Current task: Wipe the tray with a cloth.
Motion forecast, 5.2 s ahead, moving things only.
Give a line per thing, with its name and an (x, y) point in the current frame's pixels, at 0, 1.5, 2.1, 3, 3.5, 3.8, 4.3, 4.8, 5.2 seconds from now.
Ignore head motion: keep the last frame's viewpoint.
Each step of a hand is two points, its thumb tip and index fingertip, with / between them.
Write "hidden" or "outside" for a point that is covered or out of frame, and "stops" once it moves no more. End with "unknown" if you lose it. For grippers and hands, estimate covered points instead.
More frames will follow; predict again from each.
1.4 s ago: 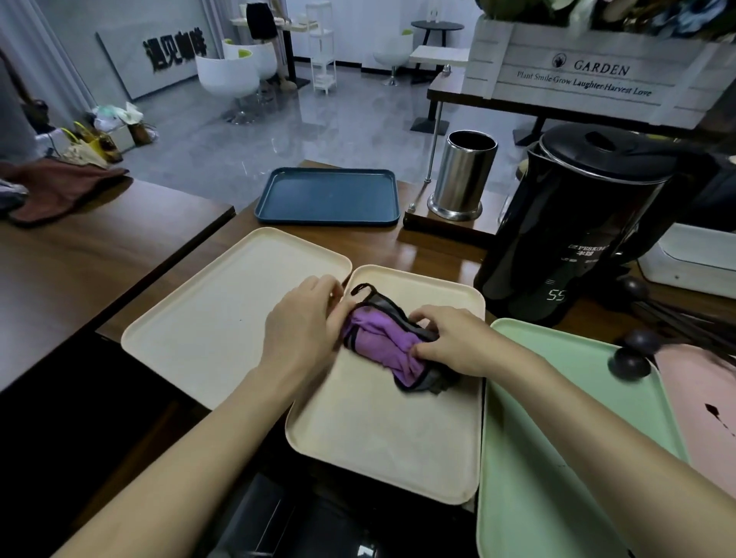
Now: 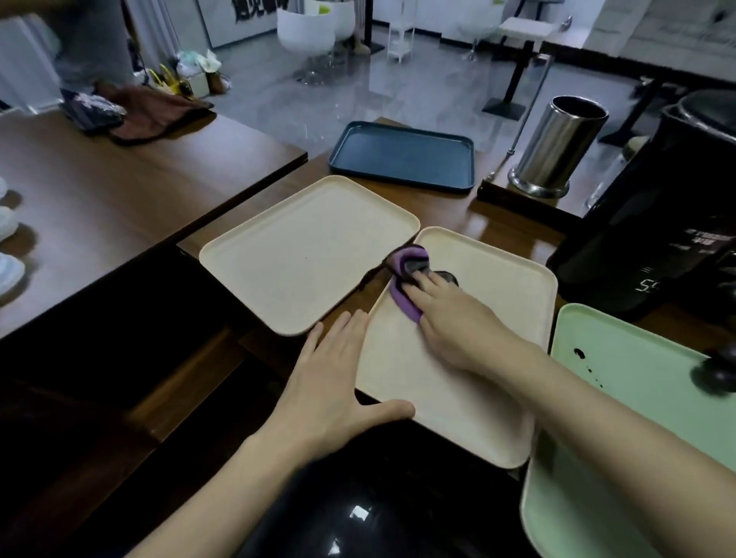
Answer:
purple and grey cloth: (414, 280) (436, 376) (480, 285) (495, 267) (458, 237) (521, 265) (492, 346) (520, 278) (469, 361)
left hand: (415, 403)/(366, 302) (412, 397)/(369, 311) (407, 326)/(404, 290) (404, 331)/(405, 294) stops
right hand: (420, 311)/(403, 282) (459, 427)/(420, 378) (475, 333)/(476, 284) (476, 304)/(483, 272) (446, 276)/(449, 242) (501, 310)/(514, 273) (455, 401)/(486, 348) (504, 317)/(511, 282) (451, 414)/(457, 358)

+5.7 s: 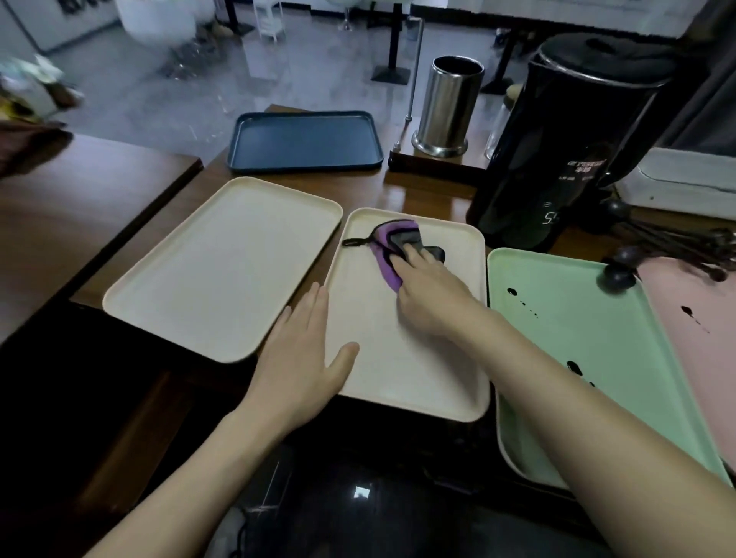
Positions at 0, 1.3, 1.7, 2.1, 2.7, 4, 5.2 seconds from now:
purple and grey cloth: (400, 246) (336, 333) (391, 335) (401, 338) (374, 259) (434, 222) (355, 245)
left hand: (351, 340)/(321, 280) (376, 389)/(320, 299) (371, 392)/(313, 295) (377, 382)/(316, 292) (348, 313)/(339, 284) (345, 318)/(333, 293) (335, 317)/(342, 279)
right hand: (407, 284)/(393, 252) (350, 383)/(325, 367) (418, 380)/(374, 357) (425, 384)/(384, 352) (372, 295)/(361, 266) (417, 255)/(425, 237) (348, 273)/(342, 263)

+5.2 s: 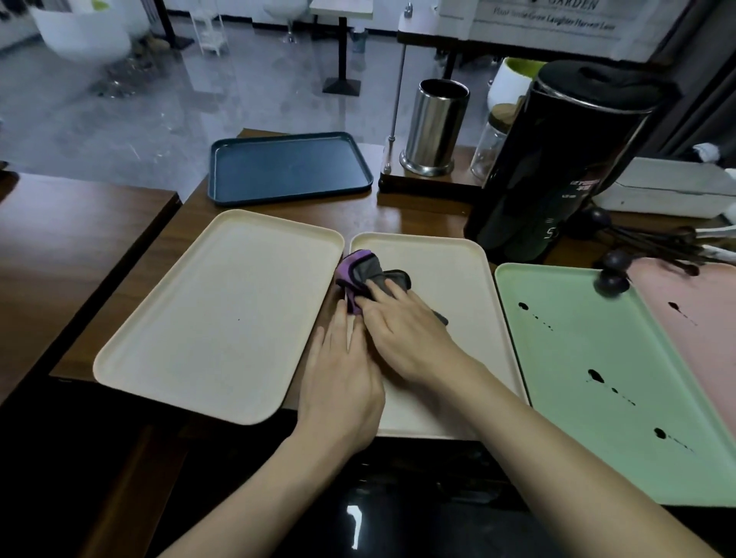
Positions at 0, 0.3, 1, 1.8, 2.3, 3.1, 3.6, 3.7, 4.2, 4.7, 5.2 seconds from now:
purple and grey cloth: (368, 276) (385, 240) (459, 335) (419, 365) (452, 351) (446, 232) (413, 319) (411, 318) (414, 311) (412, 308) (417, 281)
left hand: (360, 354)/(358, 312) (366, 352)/(352, 314) (361, 351)/(350, 321) (383, 335)/(398, 309) (427, 293)/(432, 281) (361, 196)/(376, 190) (370, 303)/(372, 295) (374, 287)/(378, 278) (369, 276)/(386, 260) (371, 286)/(372, 269) (339, 221)/(343, 221)
right hand: (368, 306)/(354, 294) (390, 265)/(382, 255) (451, 389)/(444, 349) (398, 337)/(404, 311) (464, 280)/(444, 290) (524, 205)/(515, 204) (457, 337)/(457, 335) (461, 334)/(456, 335) (451, 213)/(442, 207) (457, 287)/(450, 271) (504, 242)/(508, 246)

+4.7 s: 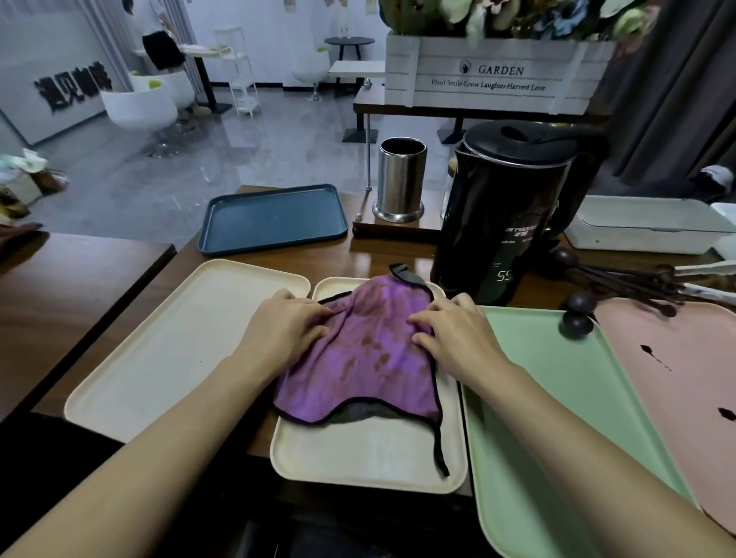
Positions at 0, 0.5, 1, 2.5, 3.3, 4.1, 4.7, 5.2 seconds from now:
purple and grey cloth: (368, 351) (361, 326) (374, 337) (378, 332) (369, 349) (374, 334) (351, 357) (345, 351)
left hand: (328, 329)/(332, 313) (289, 271)/(293, 270) (358, 309)/(357, 320) (343, 357)/(347, 344) (343, 324)/(339, 329) (345, 320)/(351, 304) (308, 367)/(324, 357) (320, 372)/(325, 352)
right hand: (411, 330)/(407, 314) (444, 288)/(445, 291) (387, 313)/(396, 324) (408, 363)/(398, 351) (386, 367)/(383, 352) (405, 322)/(400, 317) (358, 392)/(354, 350) (374, 362)/(366, 347)

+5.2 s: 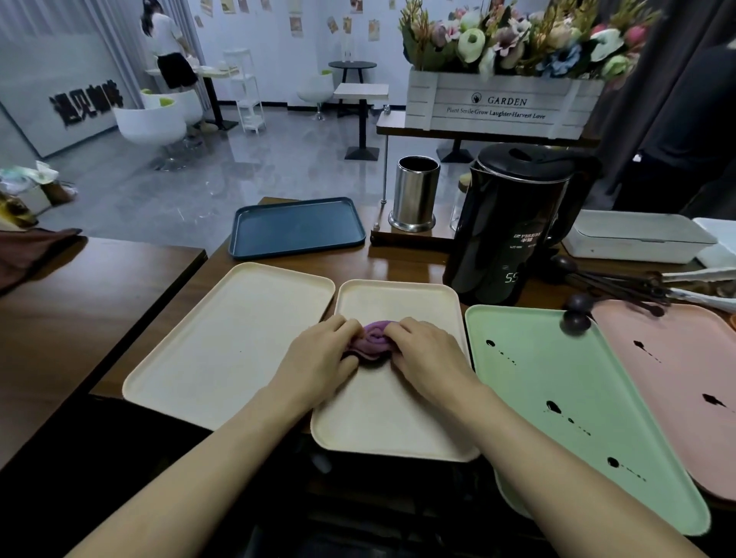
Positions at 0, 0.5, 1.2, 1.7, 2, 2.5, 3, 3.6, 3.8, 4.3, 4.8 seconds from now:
purple and grey cloth: (373, 342) (531, 365) (518, 385) (486, 331) (493, 364) (501, 353) (510, 358) (552, 432) (528, 400) (484, 326) (518, 328)
left hand: (351, 360)/(355, 342) (501, 368)/(507, 346) (511, 424)/(479, 396) (497, 421)/(478, 394) (481, 434)/(474, 394) (509, 421)/(486, 396) (514, 425)/(486, 396) (505, 430)/(486, 395) (507, 431)/(490, 392) (519, 428)/(489, 396) (513, 432)/(482, 401)
right hand: (398, 352)/(391, 339) (554, 374)/(521, 339) (536, 413)/(513, 386) (493, 344)/(473, 328) (505, 378)/(477, 354) (514, 368)/(486, 350) (525, 369)/(496, 345) (582, 448)/(533, 418) (546, 417)/(508, 383) (488, 335)/(470, 320) (526, 342)/(509, 320)

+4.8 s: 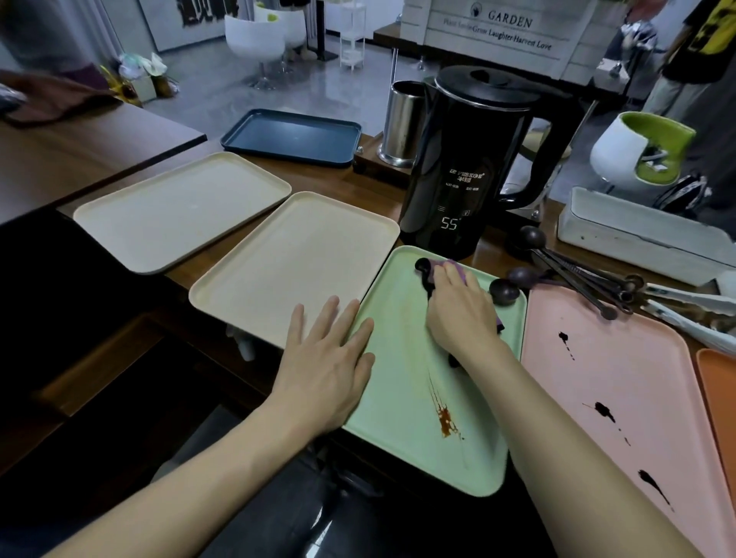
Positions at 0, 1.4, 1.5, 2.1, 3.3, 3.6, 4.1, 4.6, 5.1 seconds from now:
purple and grey cloth: (442, 280) (404, 276) (394, 304) (388, 299) (360, 349) (351, 389) (418, 304) (425, 310) (406, 373)
left hand: (366, 356)/(362, 327) (358, 349)/(365, 326) (355, 352)/(365, 325) (369, 409)/(352, 368) (364, 434)/(336, 336) (363, 432)/(351, 345) (359, 428)/(337, 363) (358, 406)/(337, 365) (380, 375)/(388, 296)
right hand: (441, 295)/(438, 270) (404, 298)/(394, 264) (398, 325)/(382, 287) (404, 318)/(387, 288) (367, 361)/(343, 335) (360, 405)/(328, 379) (441, 311)/(419, 283) (447, 323)/(432, 286) (413, 427)/(416, 357)

